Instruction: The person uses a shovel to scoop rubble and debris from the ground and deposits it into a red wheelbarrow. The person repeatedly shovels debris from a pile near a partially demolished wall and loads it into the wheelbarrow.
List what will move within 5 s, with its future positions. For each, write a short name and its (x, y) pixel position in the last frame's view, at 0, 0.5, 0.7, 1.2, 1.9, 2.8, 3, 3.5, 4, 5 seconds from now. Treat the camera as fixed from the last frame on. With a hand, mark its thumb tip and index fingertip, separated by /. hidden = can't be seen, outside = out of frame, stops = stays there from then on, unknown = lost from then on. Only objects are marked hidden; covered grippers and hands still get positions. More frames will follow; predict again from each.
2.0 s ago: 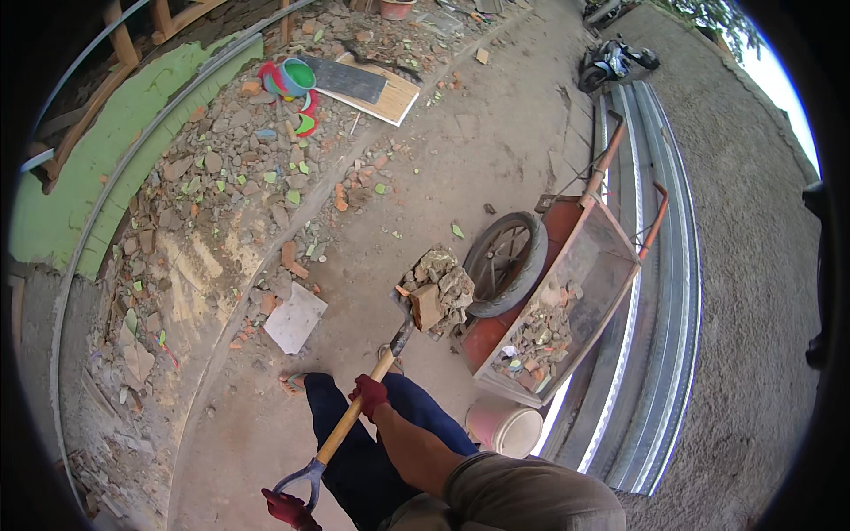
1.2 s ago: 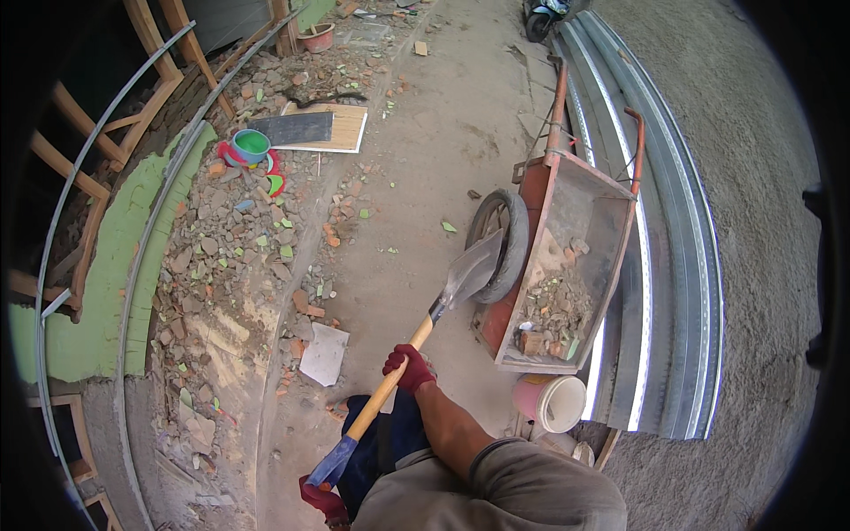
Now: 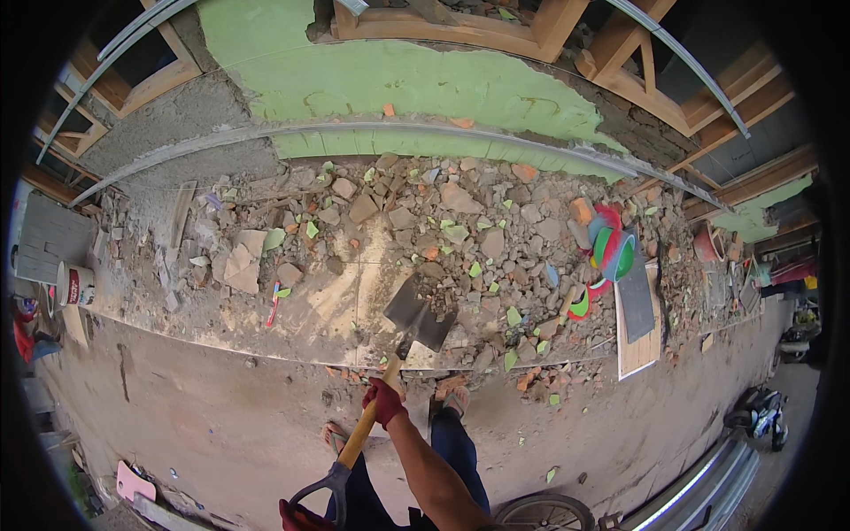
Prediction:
shovel with wooden shaft and blue D-grip: (375, 406) (426, 353) (426, 367) (403, 415) (352, 484) outside outside outside (267, 504) (318, 423)
left hand: (280, 501)/(302, 511) (350, 450)/(370, 457) (362, 458)/(378, 462) (330, 506)/(346, 513) (225, 502)/(236, 508) outside outside (190, 530)/outside (169, 528)/outside (241, 502)/(264, 514)
right hand: (373, 375)/(376, 385) (428, 315)/(434, 322) (427, 327)/(433, 330) (407, 373)/(413, 377) (373, 459)/(374, 464) outside outside outside (305, 455)/(305, 463) (323, 410)/(317, 423)

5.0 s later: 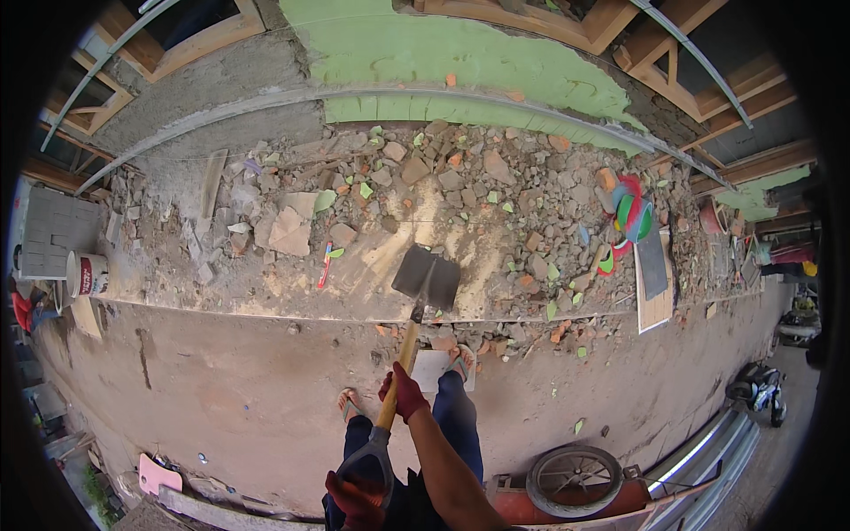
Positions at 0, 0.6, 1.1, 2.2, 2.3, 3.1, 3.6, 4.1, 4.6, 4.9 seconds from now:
shovel with wooden shaft and blue D-grip: (401, 372) (456, 248) (444, 285) (369, 413) (370, 417) outside outside outside (428, 500) (367, 459)
left hand: (326, 469)/(353, 477) (400, 333)/(425, 337) (394, 370)/(407, 373) (262, 463)/(278, 472) (255, 462)/(270, 471) (394, 502)/(389, 515) outside (439, 523)/outside (267, 513)/(277, 523) (257, 521)/(269, 530)
right hand: (398, 361)/(392, 375) (450, 224)/(452, 234) (440, 264)/(444, 268) (369, 396)/(371, 399) (368, 402)/(369, 405) (498, 520)/(496, 522) outside outside (466, 457)/(461, 462) (376, 416)/(374, 420)

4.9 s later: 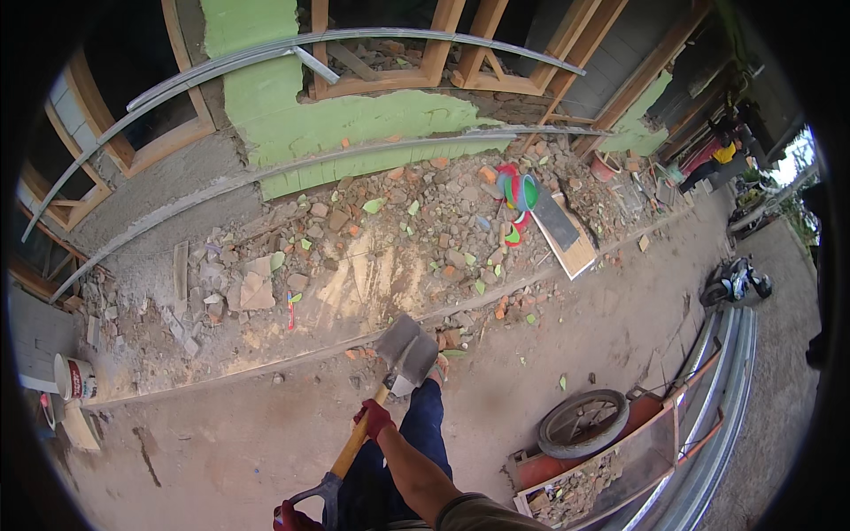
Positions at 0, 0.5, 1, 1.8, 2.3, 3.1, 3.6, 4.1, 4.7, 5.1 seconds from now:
shovel with wooden shaft and blue D-grip: (365, 425) (392, 373) (465, 283) (439, 343) (432, 397) (505, 464) (573, 488) (563, 498) (528, 440) (460, 412)
left hand: (282, 503)/(296, 514) (329, 448)/(345, 460) (444, 360)/(462, 365) (395, 426)/(405, 429) (368, 502)/(383, 507) (386, 470)/(383, 479) (520, 436)/(518, 443) (545, 423)/(542, 432) (407, 462)/(416, 472) (360, 503)/(382, 509)
right hand: (364, 401)/(364, 406) (386, 364)/(386, 370) (454, 274)/(458, 277) (435, 320)/(437, 321) (427, 373)/(429, 374) (517, 449)/(514, 452) (575, 483)/(570, 490) (568, 502)/(563, 502) (554, 407)/(552, 413) (457, 374)/(457, 379)

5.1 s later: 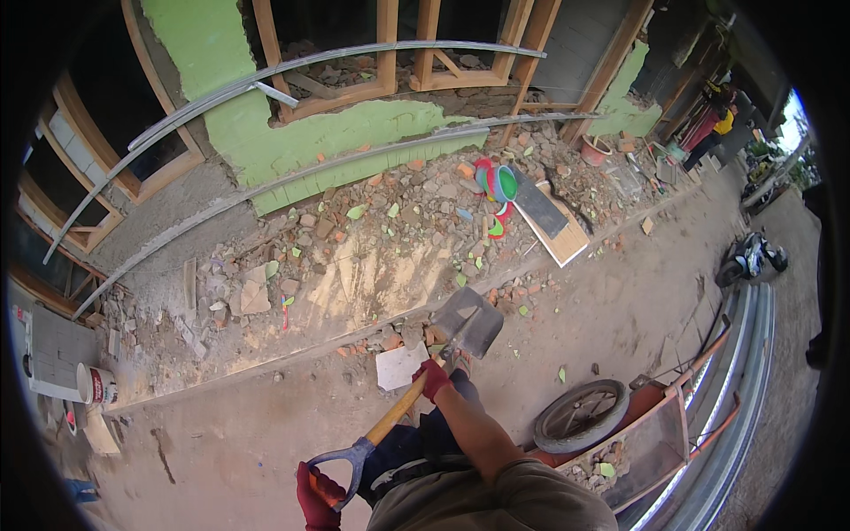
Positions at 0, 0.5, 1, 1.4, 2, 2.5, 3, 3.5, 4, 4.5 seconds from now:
shovel with wooden shaft and blue D-grip: (412, 394) (396, 361) (456, 292) (467, 326) (419, 344) (418, 419) (532, 463) (541, 513) (514, 486) (451, 373)
left hand: (298, 466)/(316, 473) (312, 422)/(330, 421) (388, 342)/(400, 351) (410, 394)/(421, 405) (321, 405)/(332, 420) (296, 451)/(297, 466) (423, 423)/(412, 440) (527, 438)/(523, 442) (501, 411)/(486, 423) (335, 393)/(346, 405)
right hand: (424, 362)/(424, 367) (389, 356)/(390, 359) (454, 282)/(456, 284) (466, 304)/(468, 306) (427, 325)/(427, 328) (428, 399)/(426, 403) (553, 450)/(550, 454) (546, 519)/(543, 520) (536, 498)/(531, 501) (484, 350)/(483, 358)

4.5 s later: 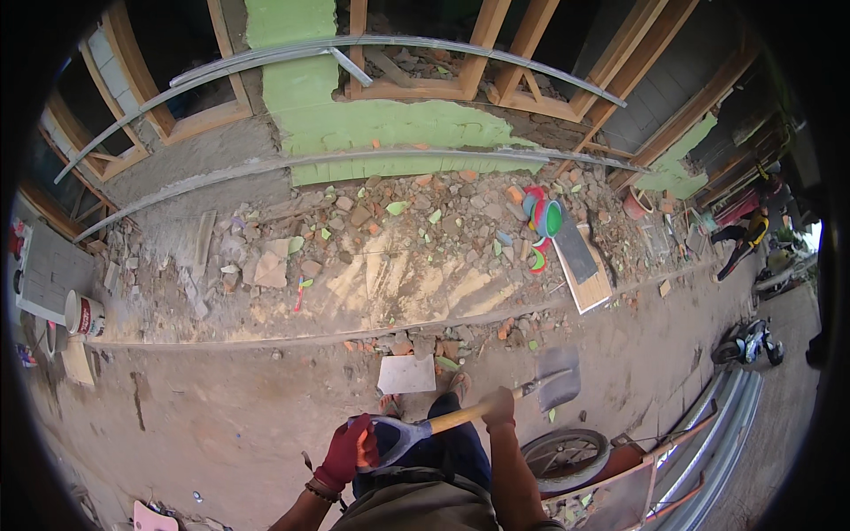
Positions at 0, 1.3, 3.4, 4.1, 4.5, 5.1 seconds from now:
shovel with wooden shaft and blue D-grip: (473, 412) (432, 288) (523, 516) (477, 529) (494, 481) (438, 389)
left hand: (364, 420)/(372, 433) (402, 354)/(414, 358) (474, 484)/(467, 477) (513, 468)/(496, 473) (463, 428)/(448, 440) (349, 437)/(358, 450)
right hand: (500, 388)/(498, 395) (426, 275)/(428, 278) (528, 513)/(526, 518) outside/(476, 527) (515, 477)/(513, 478) (443, 359)/(443, 364)

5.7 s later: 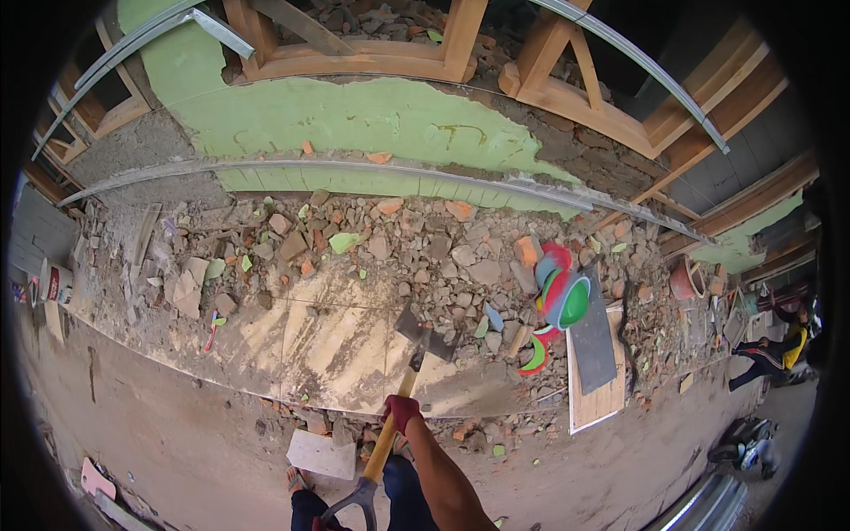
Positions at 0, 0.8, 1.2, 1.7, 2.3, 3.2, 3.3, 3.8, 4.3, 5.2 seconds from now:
shovel with wooden shaft and blue D-grip: (394, 414) (411, 403) (370, 446) (276, 517) outside outside outside outside outside (278, 395)
left hand: (313, 520)/(330, 525) (345, 491)/(358, 496) (293, 522)/(306, 528) outside (201, 525)/outside outside outside outside outside (237, 507)/(256, 512)
right hand: (386, 402)/(387, 406) (409, 374)/(413, 377) (374, 416)/(377, 416) (289, 488)/(292, 489) outside outside outside outside/(348, 530) (329, 500)/(332, 508) (280, 401)/(284, 407)

